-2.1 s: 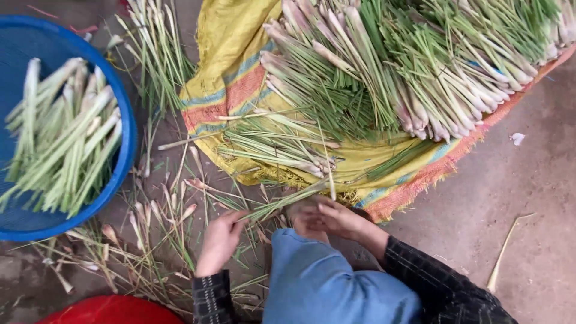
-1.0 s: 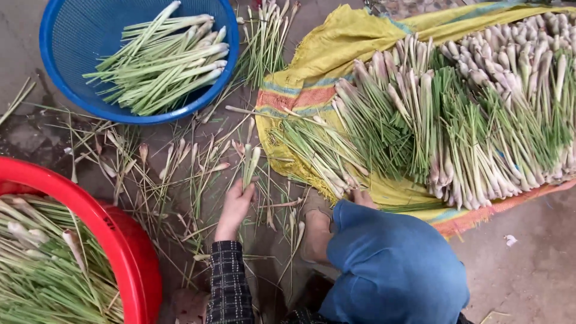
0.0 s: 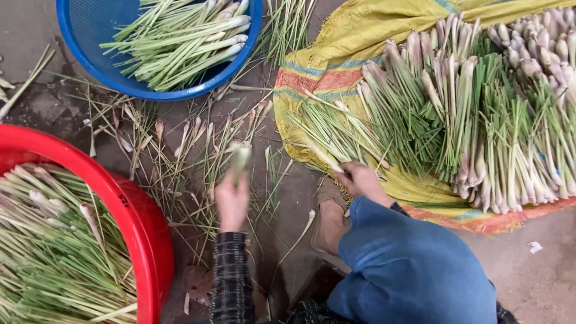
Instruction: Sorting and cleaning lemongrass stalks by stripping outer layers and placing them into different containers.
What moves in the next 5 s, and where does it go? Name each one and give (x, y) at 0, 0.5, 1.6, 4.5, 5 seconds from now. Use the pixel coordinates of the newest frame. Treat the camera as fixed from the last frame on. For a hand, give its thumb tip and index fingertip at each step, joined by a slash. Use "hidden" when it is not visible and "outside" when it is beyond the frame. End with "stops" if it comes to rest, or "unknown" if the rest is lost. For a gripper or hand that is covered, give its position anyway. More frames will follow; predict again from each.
small handful of lemongrass stalks: (239, 165) (304, 206) (283, 199) hidden hidden
loose bunch of thin lemongrass stalks: (340, 135) (340, 135) (340, 135) (340, 135) (324, 144)
left hand: (246, 175)/(244, 168) (310, 225)/(298, 220) (292, 182)/(299, 182) (298, 202)/(301, 190) (318, 160)/(313, 159)
right hand: (334, 176)/(340, 169) (347, 174)/(356, 163) (298, 163)/(296, 152) (504, 160)/(483, 154) (321, 166)/(340, 131)

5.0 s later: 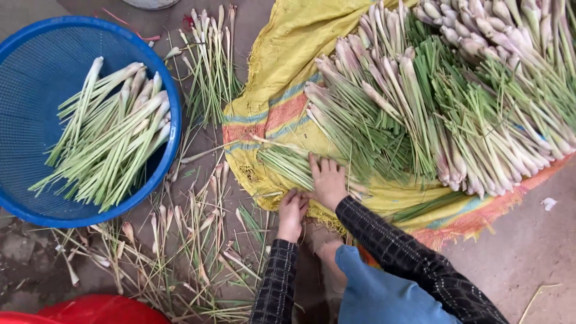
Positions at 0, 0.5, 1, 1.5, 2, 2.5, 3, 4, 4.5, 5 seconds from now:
loose bunch of thin lemongrass stalks: (301, 168) (301, 165) (259, 274) (261, 240) stops
thick pale lemongrass stalk: hidden hidden hidden hidden (188, 243) (165, 230) (273, 234) (318, 201) (363, 177) (301, 211)
left hand: (298, 192)/(294, 189) (288, 198)/(291, 190) (170, 254)/(197, 221) (248, 237)/(242, 235) (205, 244)/(205, 243) (237, 247)/(233, 240) (250, 230)/(245, 233) (244, 232)/(249, 224) outside (260, 243)/(259, 242)
right hand: (304, 195)/(312, 154) (315, 189)/(311, 156) (260, 261)/(230, 272) (286, 162)/(288, 147) (274, 216)/(268, 212) (236, 243)/(227, 202) (229, 189)/(237, 190) (280, 218)/(295, 217) (312, 199)/(306, 187) (264, 206)/(266, 204)

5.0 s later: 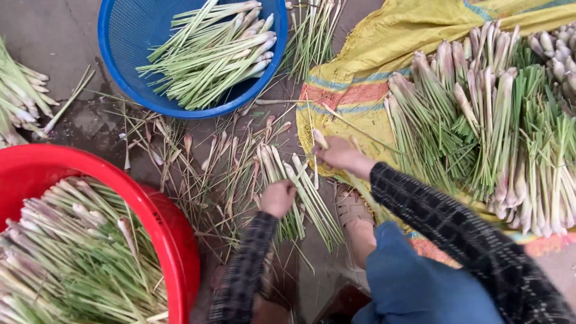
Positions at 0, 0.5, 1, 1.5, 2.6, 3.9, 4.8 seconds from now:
loose bunch of thin lemongrass stalks: (292, 193) (283, 187) (278, 194) (243, 190) (267, 189) outside hidden
thick pale lemongrass stalk: (347, 171) (322, 183) (313, 192) (318, 190) (368, 141) hidden (307, 165)
left hand: (295, 190)/(293, 190) (303, 192)/(295, 191) (270, 176)/(259, 177) (254, 185)/(245, 176) (277, 169)/(264, 172) (104, 323)/(100, 319) (286, 186)/(287, 167)
right hand: (316, 154)/(316, 155) (299, 179)/(302, 177) (294, 178)/(304, 173) (301, 175)/(304, 176) (353, 133)/(359, 122) (392, 156)/(394, 147) (360, 185)/(366, 163)

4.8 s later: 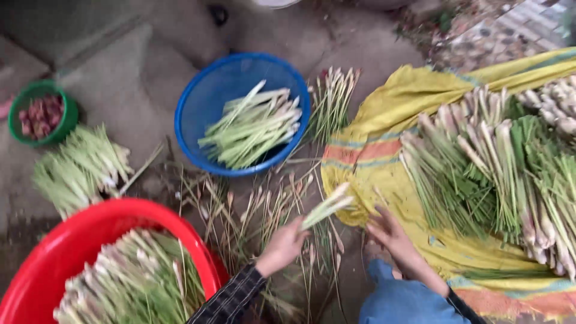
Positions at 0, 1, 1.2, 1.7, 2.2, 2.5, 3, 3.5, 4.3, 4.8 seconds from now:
large bundle of lemongrass with blue tie: (551, 198) (551, 198) (551, 198) (551, 198) (568, 174) (558, 186) (534, 187) (517, 188) (336, 207) (322, 207)
left hand: (302, 232)/(303, 216) (345, 208)/(345, 199) (365, 190)/(367, 184) (479, 225)/(486, 228) (550, 232)/(535, 243) (542, 228)/(541, 233) (527, 217)/(540, 225) (476, 216)/(487, 228) (329, 217)/(296, 200) (300, 220)/(290, 205)
right hand: (371, 229)/(375, 209) (395, 139)/(406, 121) (421, 138)/(430, 122) outside outside outside outside (545, 230)/(534, 227) (380, 263)/(378, 239) outside

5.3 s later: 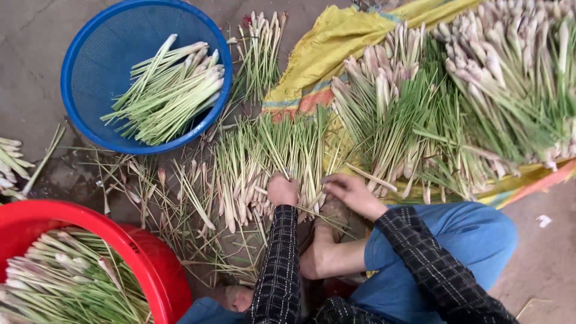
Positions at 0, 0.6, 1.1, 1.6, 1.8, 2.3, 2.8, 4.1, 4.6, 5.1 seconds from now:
bunch of white-bulbed lemongrass stalks: hidden hidden hidden hidden hidden (320, 153) (333, 149) (302, 162) (300, 164) (335, 157)
left hand: (291, 181)/(283, 181) (321, 179)/(322, 175) (292, 173)/(292, 177) (241, 212)/(232, 212) (261, 193)/(260, 187) (298, 179)/(302, 180) (240, 197)/(231, 195) (275, 195)/(273, 196) (285, 186)/(286, 188) (231, 201)/(221, 203)
right hand: (330, 185)/(324, 180) (326, 172)/(324, 169) (330, 165)/(329, 166) (320, 180)/(328, 163) (321, 178)/(316, 172) (314, 168)/(318, 174) (323, 166)/(322, 165) (288, 189)/(294, 191) (290, 191)/(299, 193) (321, 161)/(319, 165)

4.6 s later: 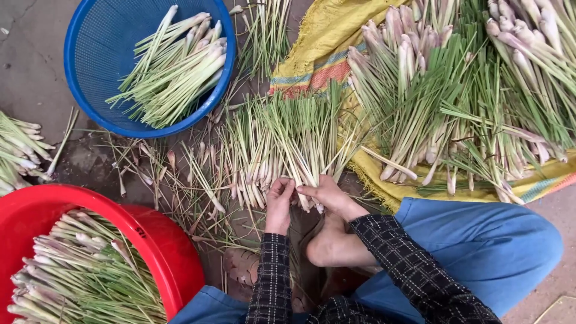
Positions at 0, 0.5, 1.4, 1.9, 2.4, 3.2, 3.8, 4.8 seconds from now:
bunch of white-bulbed lemongrass stalks: (308, 157) (347, 149) (304, 155) (307, 159) (314, 162) (336, 149) (316, 154) (321, 155)
left hand: (291, 180)/(293, 183) (239, 192)/(230, 195) (262, 195)/(257, 187) (248, 208)/(246, 213) (261, 190)/(254, 189) (268, 152)/(267, 151) (223, 205)/(212, 205) (275, 188)/(275, 184)
right hand: (296, 188)/(306, 189) (331, 154)/(329, 158) (292, 185)/(289, 182) (301, 187)/(303, 180) (307, 197)/(311, 198) (312, 180)/(315, 167) (312, 188)/(314, 179) (302, 178)/(311, 177)

